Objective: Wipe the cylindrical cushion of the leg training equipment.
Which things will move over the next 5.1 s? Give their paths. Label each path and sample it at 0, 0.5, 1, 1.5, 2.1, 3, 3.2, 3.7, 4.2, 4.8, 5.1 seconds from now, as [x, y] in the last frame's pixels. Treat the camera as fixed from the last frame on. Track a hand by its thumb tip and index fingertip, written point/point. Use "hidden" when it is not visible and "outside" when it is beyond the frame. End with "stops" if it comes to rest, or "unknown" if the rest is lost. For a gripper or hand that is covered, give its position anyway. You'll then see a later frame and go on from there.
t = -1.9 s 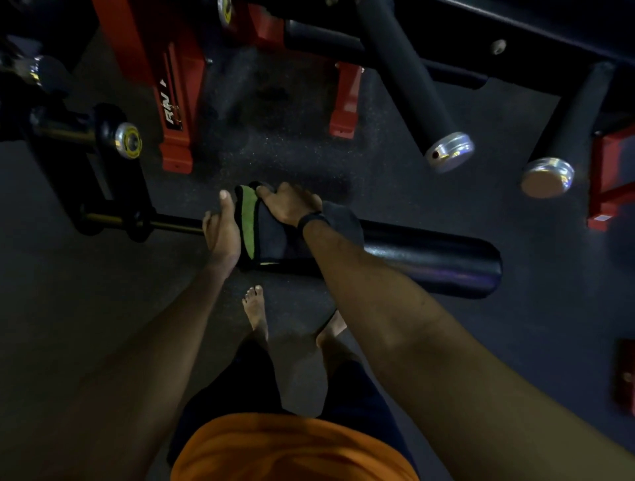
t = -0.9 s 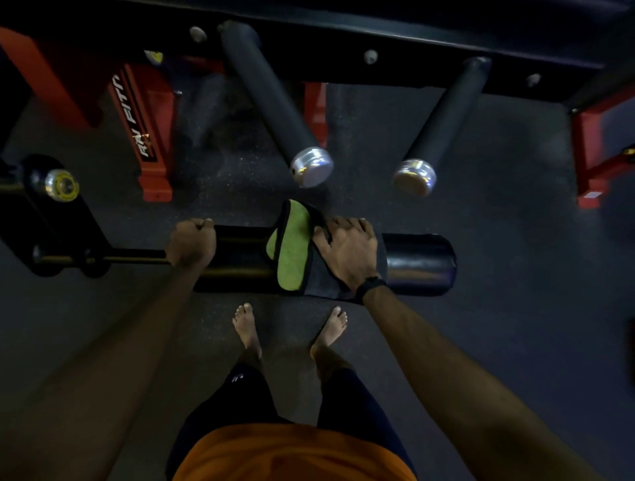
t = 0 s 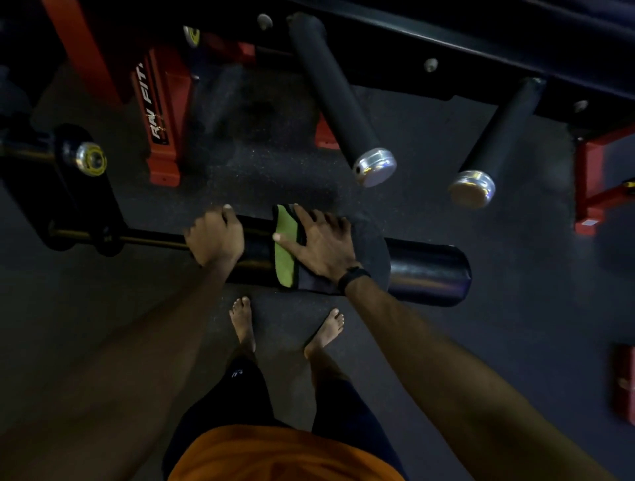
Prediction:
grey and green cleaning cloth: [329, 251] [370, 262] [440, 272] [405, 262] [257, 238] [298, 249] [365, 261] [421, 276] [435, 270] [250, 238] [256, 241]
left hand: [223, 206]/[223, 217] [225, 219]/[225, 212] [221, 243]/[215, 229] [220, 245]/[212, 230] [189, 220]/[187, 208] [202, 192]/[218, 203] [214, 201]/[220, 220] [220, 218]/[215, 220] [214, 221]/[216, 217] [171, 209]/[182, 208] [179, 204]/[193, 212]
right hand: [279, 236]/[298, 206] [346, 239]/[351, 228] [432, 244]/[442, 242] [382, 227]/[387, 237] [215, 202]/[233, 214] [273, 218]/[280, 221] [349, 235]/[352, 230] [404, 262]/[420, 249] [421, 239]/[428, 244] [201, 207]/[223, 210] [224, 210]/[241, 222]

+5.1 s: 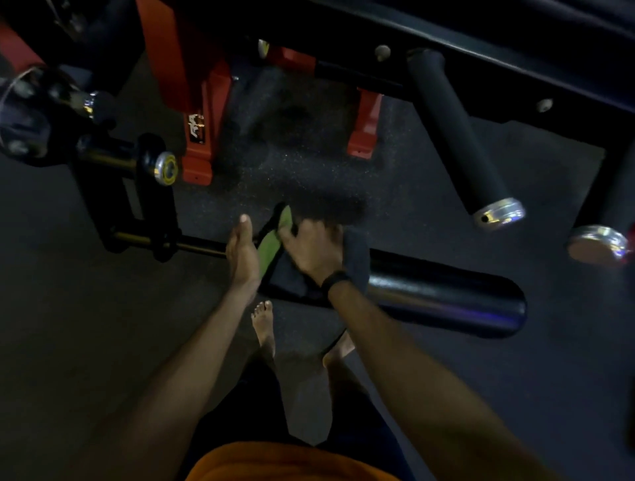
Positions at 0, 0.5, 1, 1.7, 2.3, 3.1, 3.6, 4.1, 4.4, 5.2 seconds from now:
grey and green cleaning cloth: [313, 258] [373, 271] [489, 299] [480, 294] [310, 252] [329, 258] [480, 293] [486, 294] [495, 299] [315, 249]
left hand: [242, 216]/[248, 222] [272, 211]/[282, 229] [282, 225]/[270, 235] [276, 239]/[273, 227] [242, 217]/[232, 210] [261, 204]/[267, 216] [280, 216]/[256, 229] [281, 230]/[273, 230] [277, 239]/[275, 232] [256, 217]/[255, 215]
right hand: [285, 225]/[297, 236] [362, 244]/[361, 250] [498, 274]/[493, 278] [477, 267]/[477, 275] [271, 216]/[291, 222] [305, 219]/[315, 242] [480, 260]/[482, 272] [469, 255]/[483, 264] [480, 262]/[485, 270] [286, 214]/[300, 221]

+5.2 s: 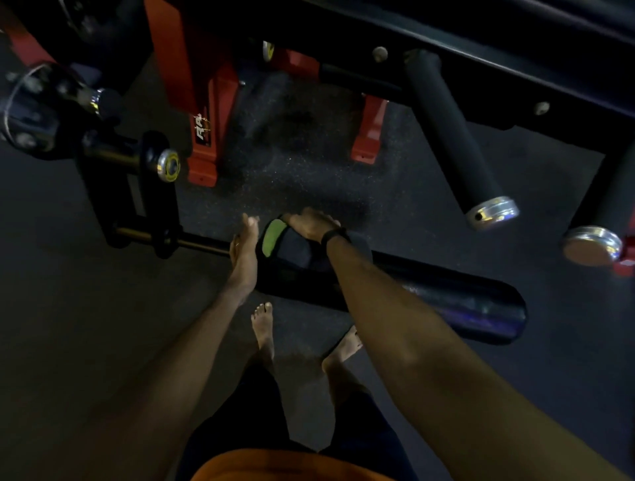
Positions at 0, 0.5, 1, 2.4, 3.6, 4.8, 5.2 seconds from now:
grey and green cleaning cloth: [313, 250] [315, 256] [472, 301] [313, 250] [461, 297] [465, 296] [350, 263]
left hand: [254, 216]/[254, 215] [251, 213]/[261, 219] [277, 217]/[260, 230] [254, 239]/[260, 229] [276, 216]/[272, 239] [274, 237]/[270, 230] [273, 242]/[268, 230]
right hand: [284, 214]/[299, 222] [295, 217]/[300, 234] [472, 275]/[473, 280] [271, 212]/[284, 227] [455, 270]/[457, 279] [437, 257]/[445, 268] [301, 235]/[309, 227]

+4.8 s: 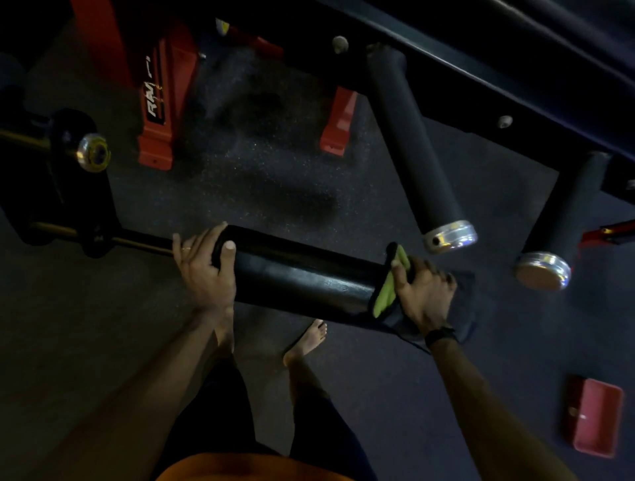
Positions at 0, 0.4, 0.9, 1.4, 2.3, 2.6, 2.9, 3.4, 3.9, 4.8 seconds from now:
grey and green cleaning cloth: [423, 300] [310, 268] [291, 252] [281, 266] [446, 313] [443, 299] [432, 299] [282, 262] [289, 271] [442, 313]
left hand: [228, 238]/[225, 228] [227, 243]/[222, 228] [221, 246]/[219, 231] [211, 276]/[205, 245] [229, 235]/[217, 237] [227, 240]/[223, 230] [222, 246]/[222, 232] [218, 255]/[214, 226] [219, 263]/[208, 242] [226, 244]/[220, 230]
right hand: [398, 262]/[405, 271] [257, 237]/[267, 227] [229, 214]/[254, 218] [225, 229]/[251, 223] [438, 281]/[443, 283] [435, 264]/[451, 275] [407, 254]/[408, 271] [232, 220]/[244, 223] [241, 254]/[257, 234] [431, 293]/[441, 286]

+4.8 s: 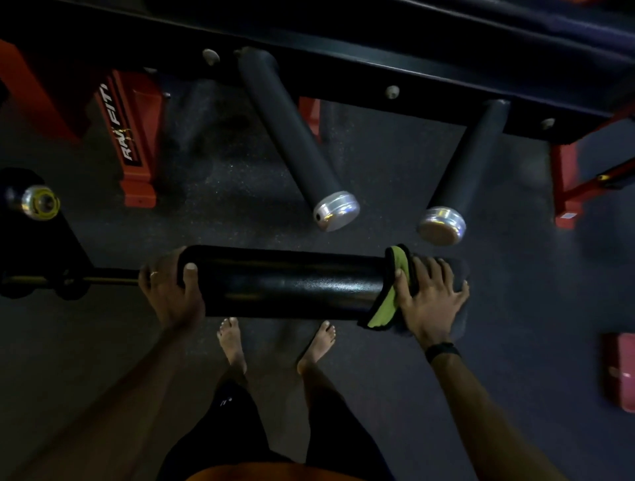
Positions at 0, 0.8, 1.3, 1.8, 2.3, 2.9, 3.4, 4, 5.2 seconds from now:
grey and green cleaning cloth: [417, 292] [326, 272] [246, 266] [249, 282] [289, 279] [410, 288] [418, 274] [316, 272] [363, 276]
left hand: [187, 263]/[184, 252] [187, 273]/[183, 252] [182, 275]/[182, 259] [168, 269]/[174, 260] [174, 257]/[180, 253] [177, 257]/[177, 253] [184, 254]/[189, 251] [181, 266]/[187, 254] [198, 236]/[179, 258]
right hand: [401, 273]/[413, 265] [279, 241]/[286, 241] [187, 235]/[206, 241] [196, 279]/[212, 254] [239, 248]/[258, 250] [387, 267]/[409, 261] [396, 242]/[422, 252] [275, 242]/[291, 243] [327, 242]/[345, 251]

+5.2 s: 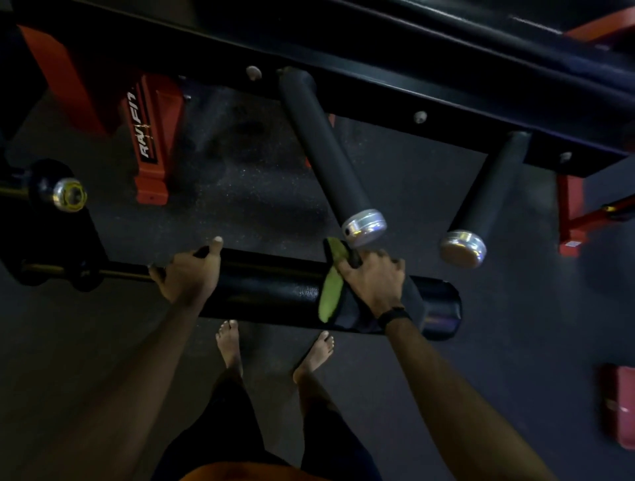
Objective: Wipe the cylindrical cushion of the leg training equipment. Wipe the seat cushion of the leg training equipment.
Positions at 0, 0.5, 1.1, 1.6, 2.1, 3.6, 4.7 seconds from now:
grey and green cleaning cloth: [372, 290] [367, 286] [361, 283] [252, 270] [326, 298] outside outside
left hand: [214, 238]/[193, 259] [206, 246]/[202, 258] [201, 260]/[199, 255] [200, 260]/[196, 256] [190, 267]/[195, 251] outside outside

